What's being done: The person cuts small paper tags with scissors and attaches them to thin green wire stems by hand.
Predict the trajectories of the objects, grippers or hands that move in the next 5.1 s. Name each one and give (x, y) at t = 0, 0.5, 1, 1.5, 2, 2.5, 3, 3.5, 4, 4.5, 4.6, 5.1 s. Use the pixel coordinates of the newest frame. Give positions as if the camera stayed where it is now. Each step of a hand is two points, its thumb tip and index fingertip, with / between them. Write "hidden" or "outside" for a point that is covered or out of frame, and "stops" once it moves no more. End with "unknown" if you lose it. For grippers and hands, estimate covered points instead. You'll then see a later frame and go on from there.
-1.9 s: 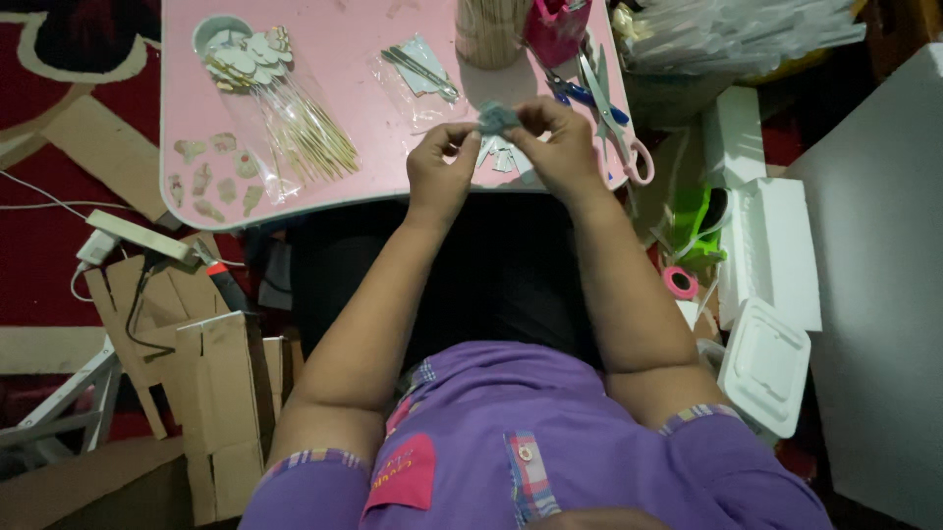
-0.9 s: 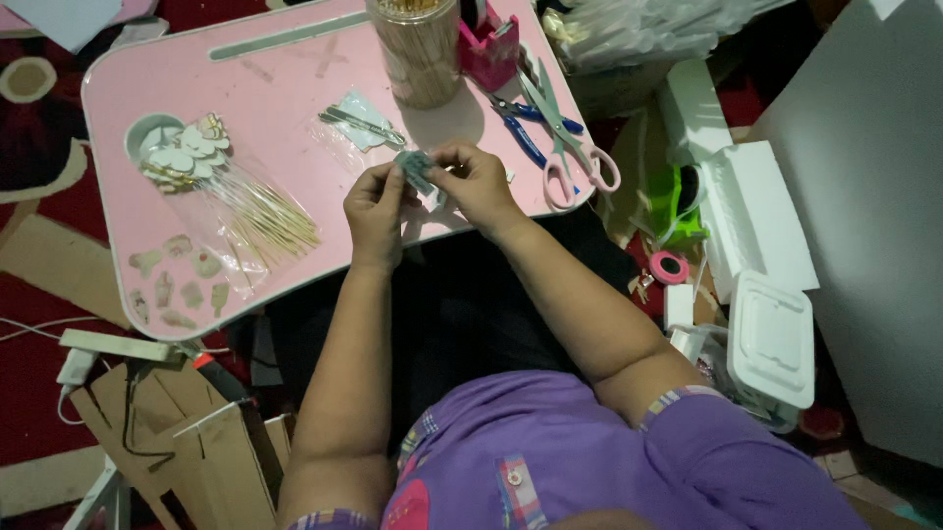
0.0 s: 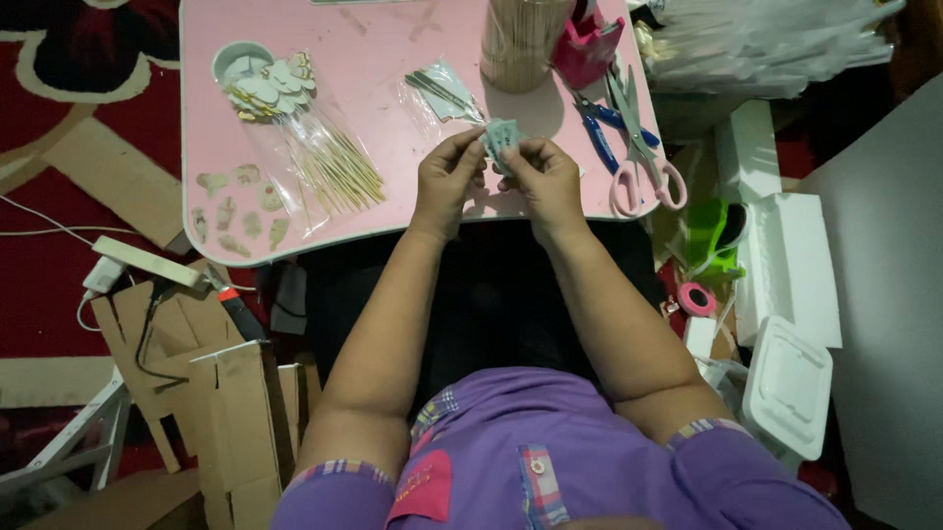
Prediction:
small stack of paper tags: (501, 140) (484, 142) (482, 145) (473, 141) (469, 143) (467, 138) (466, 138) (468, 141) (479, 143) (475, 142) stops
bunch of loose paper tags: (540, 164) (540, 164) (540, 164) (540, 164) (540, 164) (540, 164) (540, 164) (540, 164) (540, 164) (514, 151) (510, 149) (527, 154)
right hand: (504, 148)/(512, 150) (491, 157)/(502, 147) (483, 168)/(487, 143) (490, 165)/(480, 145) (533, 158)/(527, 157) (539, 180)/(577, 143) (558, 181)/(566, 165) (573, 148)/(572, 129) (562, 126)/(558, 116) (514, 178)/(498, 147) (512, 168)/(504, 147) (530, 197)/(528, 186)

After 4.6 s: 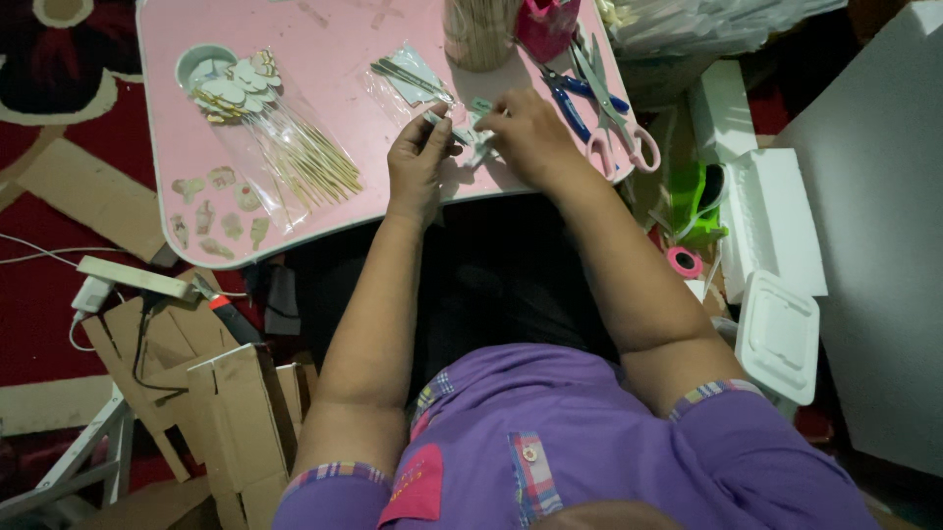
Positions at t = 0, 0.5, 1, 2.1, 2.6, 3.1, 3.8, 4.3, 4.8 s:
small stack of paper tags: (443, 125) (441, 126) (446, 125) (442, 128) (454, 140) (413, 135) stops
bunch of loose paper tags: (480, 130) (498, 134) (498, 134) (498, 134) (498, 134) (498, 134) (487, 132) (480, 128) (499, 131)
left hand: (447, 122)/(446, 107) (447, 122)/(447, 109) (450, 122)/(445, 106) (441, 122)/(443, 107) (445, 133)/(455, 118) (398, 126)/(404, 118) (388, 129)/(396, 117) (387, 129)/(396, 117) (398, 128)/(403, 116)
right hand: (487, 150)/(476, 130) (507, 177)/(503, 166) (516, 186)/(530, 170) (511, 123)/(520, 125) (475, 157)/(476, 149) (512, 141)/(529, 99) (484, 145)/(508, 90) (466, 153)/(490, 108) (499, 162)/(538, 110)

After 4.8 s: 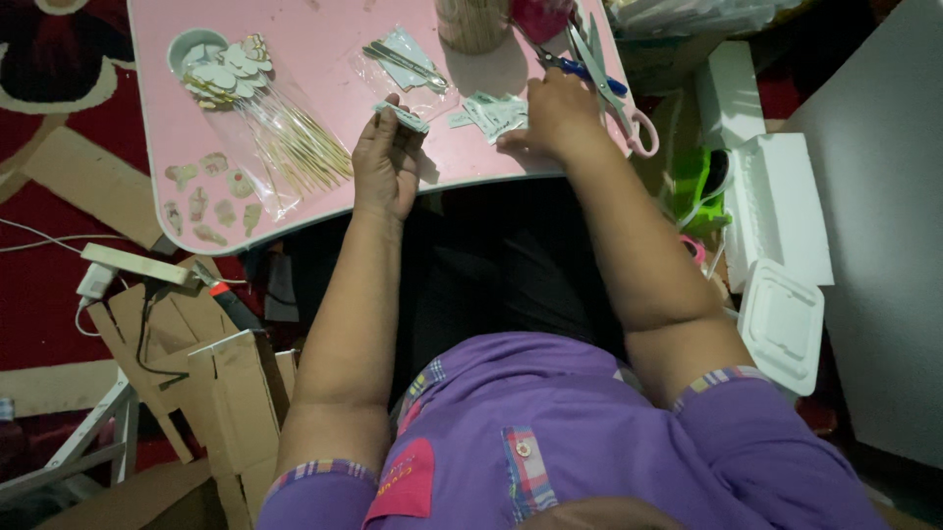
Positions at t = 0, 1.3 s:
small stack of paper tags: (402, 118) (436, 117)
bunch of loose paper tags: (494, 115) (461, 90)
left hand: (389, 112)/(395, 100) (434, 106)/(435, 96)
right hand: (493, 146)/(535, 93) (450, 111)/(464, 91)

